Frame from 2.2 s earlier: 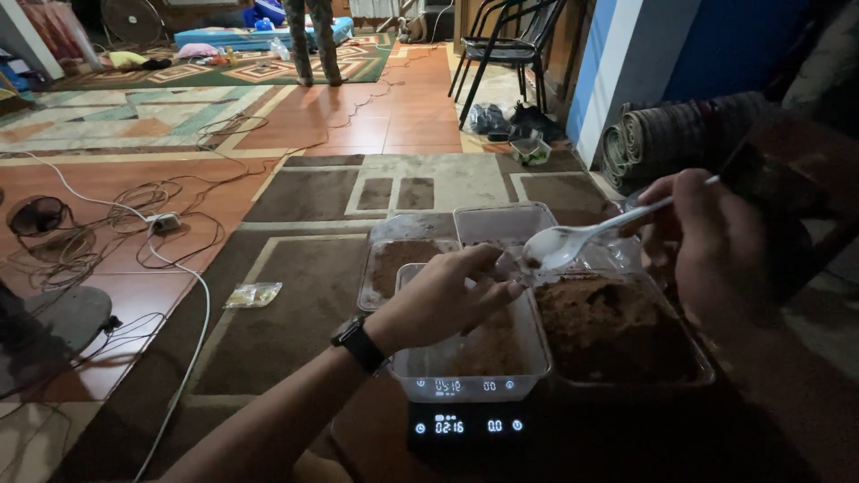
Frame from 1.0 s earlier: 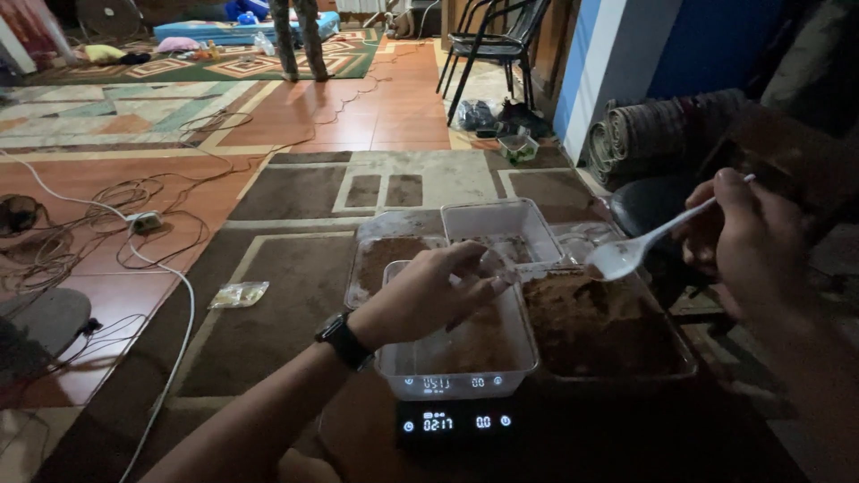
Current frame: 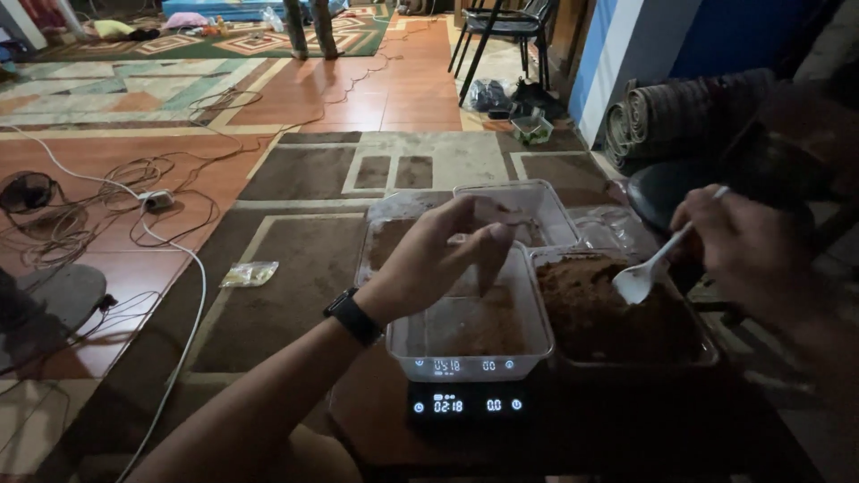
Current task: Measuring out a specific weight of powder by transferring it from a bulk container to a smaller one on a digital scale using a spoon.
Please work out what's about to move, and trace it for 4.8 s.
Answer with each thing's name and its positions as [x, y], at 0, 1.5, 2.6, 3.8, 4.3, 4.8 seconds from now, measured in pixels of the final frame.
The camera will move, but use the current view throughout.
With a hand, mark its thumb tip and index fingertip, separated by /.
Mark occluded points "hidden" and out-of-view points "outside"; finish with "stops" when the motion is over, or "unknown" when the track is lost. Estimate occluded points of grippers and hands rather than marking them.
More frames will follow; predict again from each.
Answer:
white plastic spoon: [663, 254] [661, 254] [646, 208] [599, 220] [667, 249] [692, 221]
small clear plastic bag: [489, 228] [505, 242] [508, 250] stops
left hand: [501, 231]/[505, 231] [514, 254]/[492, 263] [516, 267]/[514, 267] [521, 268]/[503, 276] [517, 266]/[503, 269] [517, 270]/[516, 272]
right hand: [697, 192]/[675, 234] [697, 191]/[677, 234] [757, 150]/[697, 184] [678, 164]/[630, 199] [705, 187]/[682, 227] [760, 160]/[728, 192]

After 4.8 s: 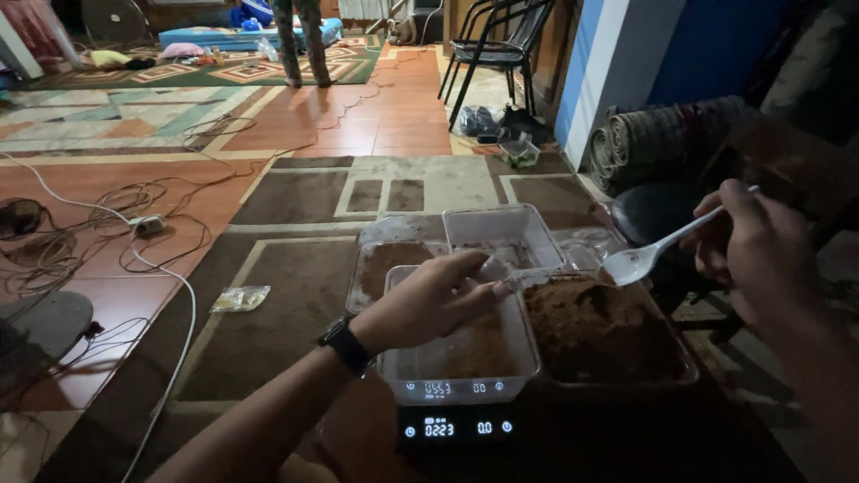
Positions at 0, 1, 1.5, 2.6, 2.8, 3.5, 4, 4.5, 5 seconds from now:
white plastic spoon: [667, 243] [641, 270] [634, 235] [661, 264] [670, 248] [635, 219] [638, 270] [652, 237] [616, 225]
left hand: [502, 291]/[502, 293] [501, 287]/[492, 289] [503, 289]/[499, 291] [500, 288]/[487, 295] [501, 291]/[496, 290] [499, 287]/[493, 287] [499, 287]/[483, 288] [505, 291]/[479, 296] [499, 289]/[489, 287]
right hand: [725, 186]/[699, 216] [667, 214]/[652, 253] [706, 177]/[670, 210] [701, 205]/[680, 239] [727, 192]/[700, 225] [740, 175]/[686, 201] [658, 213]/[647, 256] [711, 180]/[681, 212] [707, 173]/[655, 204]

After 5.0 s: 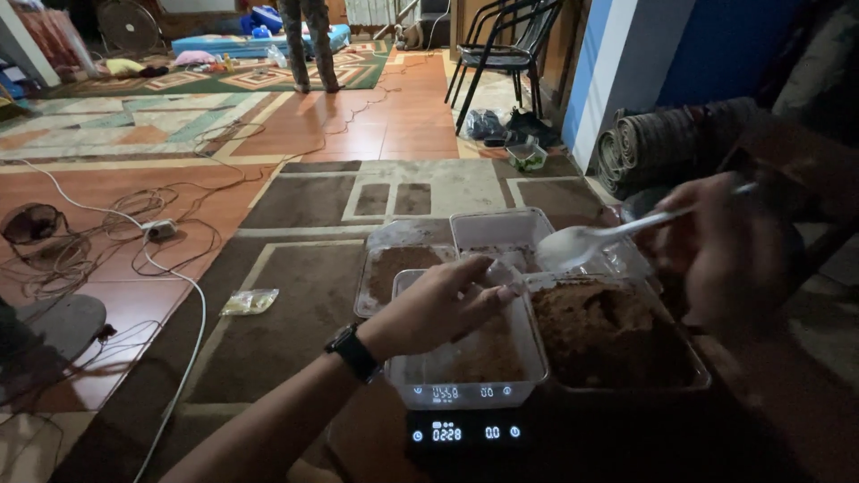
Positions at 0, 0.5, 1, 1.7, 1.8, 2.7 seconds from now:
white plastic spoon: [624, 231] [650, 281] [674, 241] [658, 262] [662, 272] [599, 235]
right hand: [717, 178]/[664, 209] [679, 220]/[662, 264] [738, 183]/[712, 216] [707, 201]/[683, 242] [697, 210]/[680, 250] [679, 176]/[635, 212]

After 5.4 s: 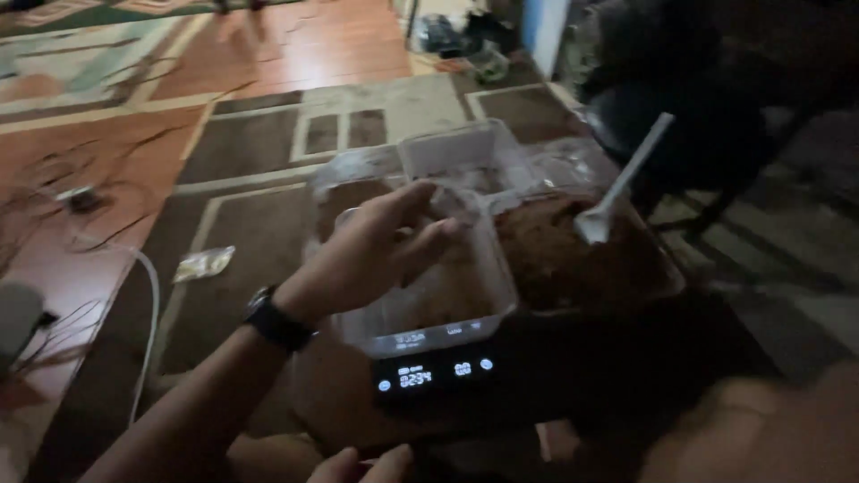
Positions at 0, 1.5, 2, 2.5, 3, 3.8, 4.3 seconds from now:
white plastic spoon: [623, 182] [666, 162] [584, 130] [617, 98] [655, 117] [656, 176] [616, 123]
small clear plastic bag: [448, 213] [459, 199] [470, 202] [436, 213] [349, 153] [420, 175] [455, 194]
left hand: [458, 226]/[443, 227] [470, 217]/[459, 219] [474, 223]/[458, 221] [429, 182]/[451, 169] [282, 101]/[375, 95] [413, 160]/[446, 168] [467, 208]/[461, 206]
right hand: outside [688, 121]/[704, 124] [637, 74]/[652, 79] [688, 45]/[701, 59] [721, 61]/[708, 95] [691, 121]/[680, 145] [684, 69]/[684, 82]

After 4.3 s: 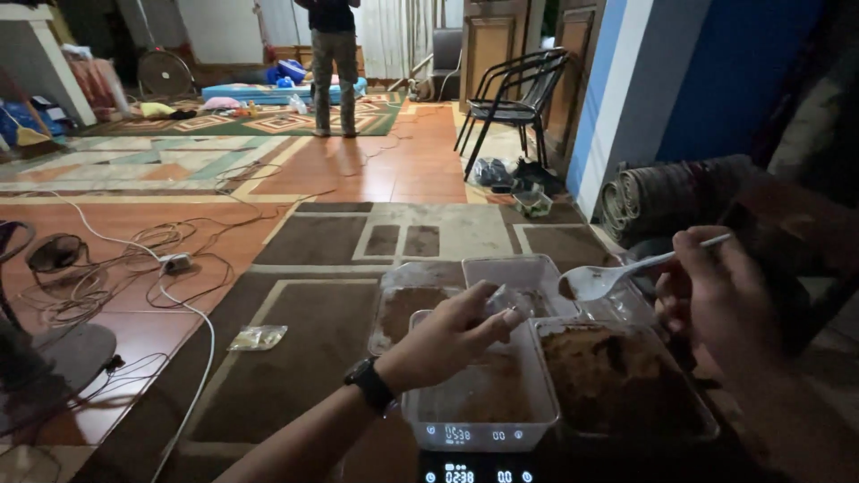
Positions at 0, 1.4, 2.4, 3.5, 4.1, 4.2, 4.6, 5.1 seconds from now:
white plastic spoon: [635, 267] [679, 303] [660, 287] [653, 326] [675, 301] [673, 306] [679, 300] [648, 286]
small clear plastic bag: [506, 305] [509, 342] [517, 336] [509, 334] [511, 336] [509, 337] [512, 335] [519, 332]
left hand: [515, 317]/[509, 315] [521, 365]/[513, 333] [527, 361]/[521, 332] [523, 355]/[507, 334] [520, 364]/[515, 334] [519, 362]/[512, 333] [522, 362]/[513, 333] [531, 355]/[523, 330]
right hand: [682, 237]/[684, 245] [711, 260]/[701, 282] [703, 248]/[693, 270] [671, 284]/[666, 310] [704, 256]/[692, 282] [704, 259]/[693, 285] [713, 256]/[701, 280] [699, 247]/[684, 268]

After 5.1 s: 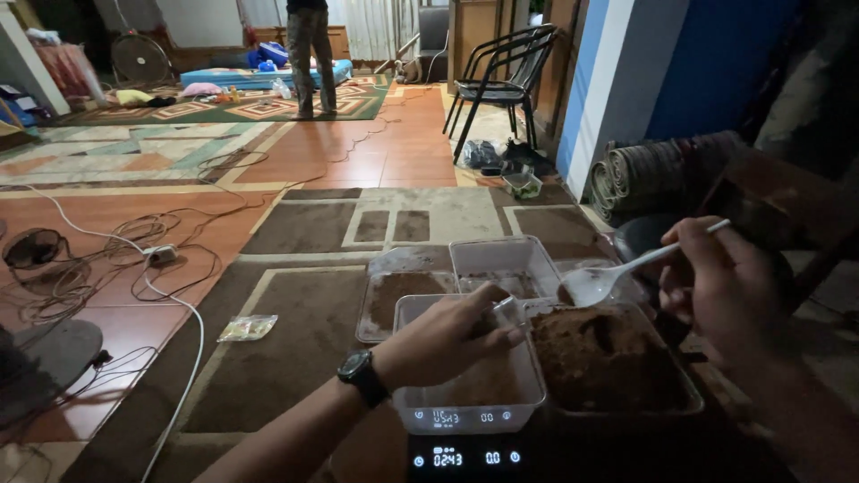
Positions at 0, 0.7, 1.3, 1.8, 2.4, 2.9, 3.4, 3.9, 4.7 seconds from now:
white plastic spoon: [634, 264] [651, 292] [670, 277] [578, 290] [637, 301] [640, 268] [620, 267] [641, 301] [580, 291]
right hand: [684, 223]/[669, 245] [671, 249]/[663, 271] [707, 234]/[694, 258] [624, 257]/[606, 269] [654, 259]/[648, 284] [685, 223]/[671, 247] [666, 227]/[646, 252] [656, 258]/[648, 284] [624, 255]/[603, 273]

